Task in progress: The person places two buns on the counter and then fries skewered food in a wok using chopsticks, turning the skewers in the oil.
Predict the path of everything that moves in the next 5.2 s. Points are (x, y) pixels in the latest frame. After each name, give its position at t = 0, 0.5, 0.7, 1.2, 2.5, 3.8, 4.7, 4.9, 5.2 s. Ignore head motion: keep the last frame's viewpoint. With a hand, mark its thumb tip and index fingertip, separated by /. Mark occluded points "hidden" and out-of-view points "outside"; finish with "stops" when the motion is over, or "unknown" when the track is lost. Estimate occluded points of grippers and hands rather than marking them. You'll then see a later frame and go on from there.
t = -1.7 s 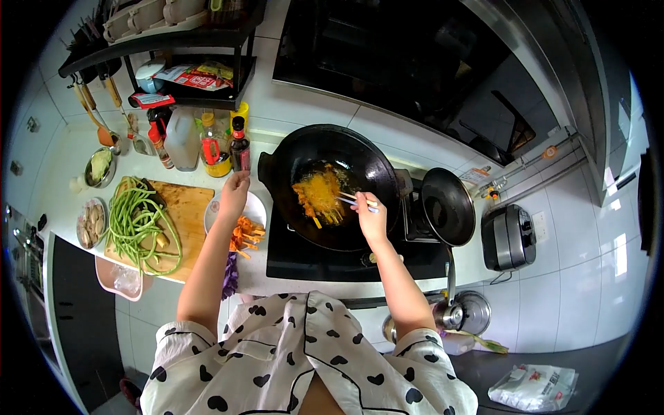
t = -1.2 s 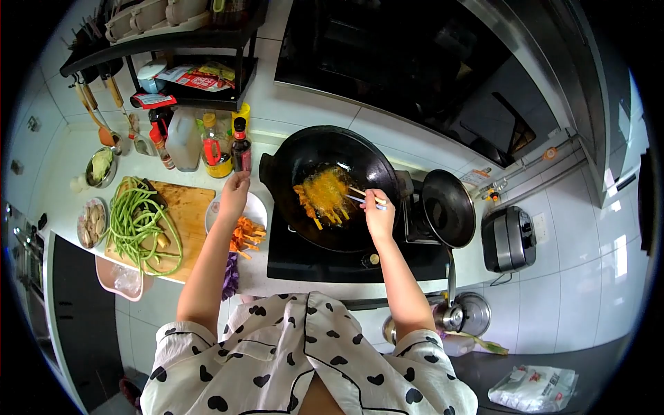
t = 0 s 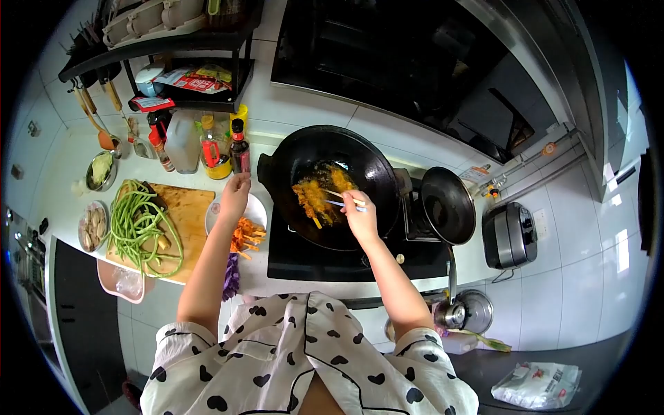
right hand: (346, 195)/(343, 196) (355, 192)/(353, 194) (357, 191)/(354, 193) (345, 198)/(343, 199) (346, 191)/(343, 197) (340, 209)/(339, 207) (348, 205)/(346, 204) (340, 209)/(340, 206) (350, 199)/(345, 200)

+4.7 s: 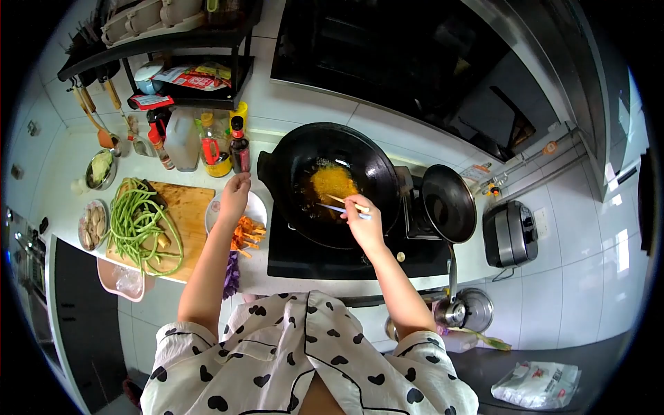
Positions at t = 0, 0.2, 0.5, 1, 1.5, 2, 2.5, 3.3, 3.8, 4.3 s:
pair of chopsticks: (344, 206) (343, 211) (344, 203) (350, 201) (361, 201) (357, 202) (361, 201) (359, 198) (369, 194) (364, 197)
right hand: (348, 203)/(346, 202) (340, 207)/(340, 204) (351, 197)/(345, 198) (350, 195)/(348, 197) (364, 194)/(362, 196) (361, 194)/(357, 197) (372, 191)/(365, 195) (365, 189)/(359, 195) (375, 189)/(372, 191) (362, 193)/(363, 192)

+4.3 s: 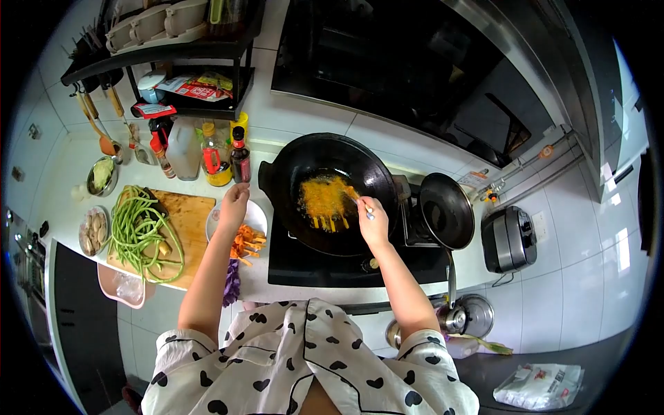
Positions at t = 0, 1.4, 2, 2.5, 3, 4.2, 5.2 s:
pair of chopsticks: (362, 205) (364, 208) (360, 205) (341, 217) (368, 198) stops
right hand: (360, 202)/(361, 201) (369, 205)/(367, 205) (364, 203)/(362, 203) (338, 216)/(339, 213) (371, 196)/(370, 195) stops

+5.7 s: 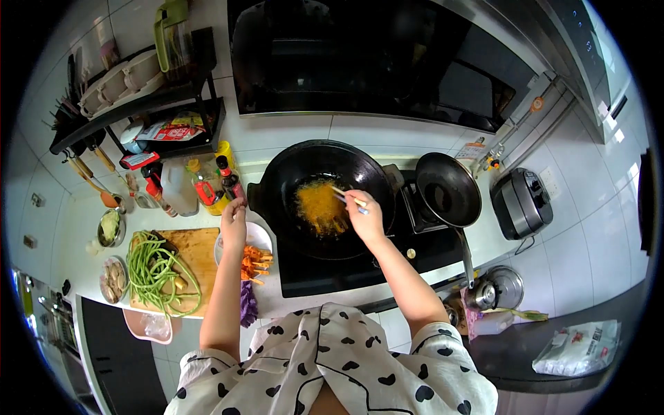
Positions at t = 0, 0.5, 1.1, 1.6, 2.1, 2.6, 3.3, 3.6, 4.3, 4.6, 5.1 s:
pair of chopsticks: (349, 198) (342, 212) (353, 198) (347, 202) (352, 202) (357, 199) (345, 210) (355, 200) (353, 205) (349, 204) (339, 214)
right hand: (348, 197)/(348, 194) (338, 210)/(338, 208) (354, 193)/(353, 193) (350, 196)/(347, 196) (355, 192)/(353, 195) (358, 194)/(357, 194) (343, 206)/(343, 205) (354, 197)/(354, 196) (352, 200)/(352, 200) (351, 199)/(349, 199) (337, 209)/(336, 208)

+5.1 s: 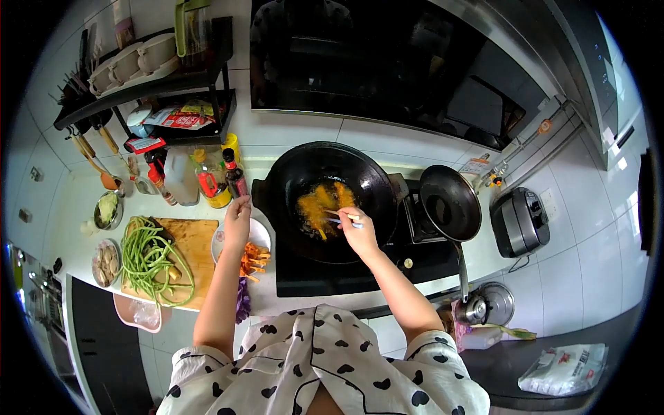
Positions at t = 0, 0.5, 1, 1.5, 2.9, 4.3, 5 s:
pair of chopsticks: (342, 218) (346, 213) (350, 212) (340, 225) (349, 206) (353, 212) (364, 209)
right hand: (341, 213)/(340, 212) (348, 207)/(346, 209) (353, 206)/(351, 209) (333, 220)/(334, 219) (349, 200)/(349, 200) (356, 205)/(353, 206) (374, 199)/(369, 204)

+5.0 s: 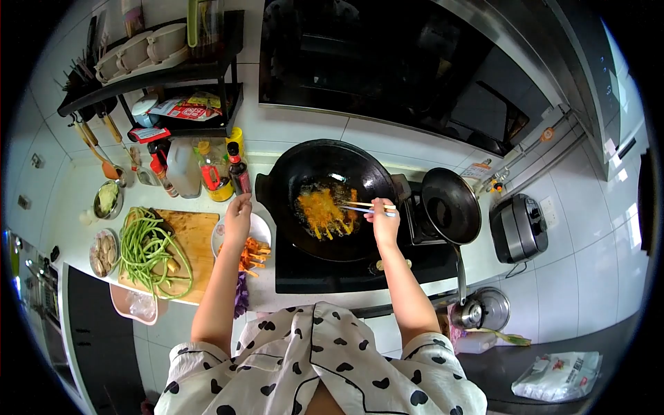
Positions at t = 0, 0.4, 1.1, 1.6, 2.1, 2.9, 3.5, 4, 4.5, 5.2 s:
pair of chopsticks: (366, 207) (367, 213) (360, 217) (368, 210) (366, 211) (360, 209) (351, 216) (360, 208) (368, 212) (375, 212)
right hand: (377, 199)/(371, 203) (370, 206)/(370, 207) (360, 213)/(360, 211) (371, 207)/(370, 206) (370, 200)/(366, 206) (362, 202)/(362, 207) (350, 214)/(350, 212) (362, 200)/(361, 204) (375, 202)/(371, 209) (386, 202)/(380, 208)

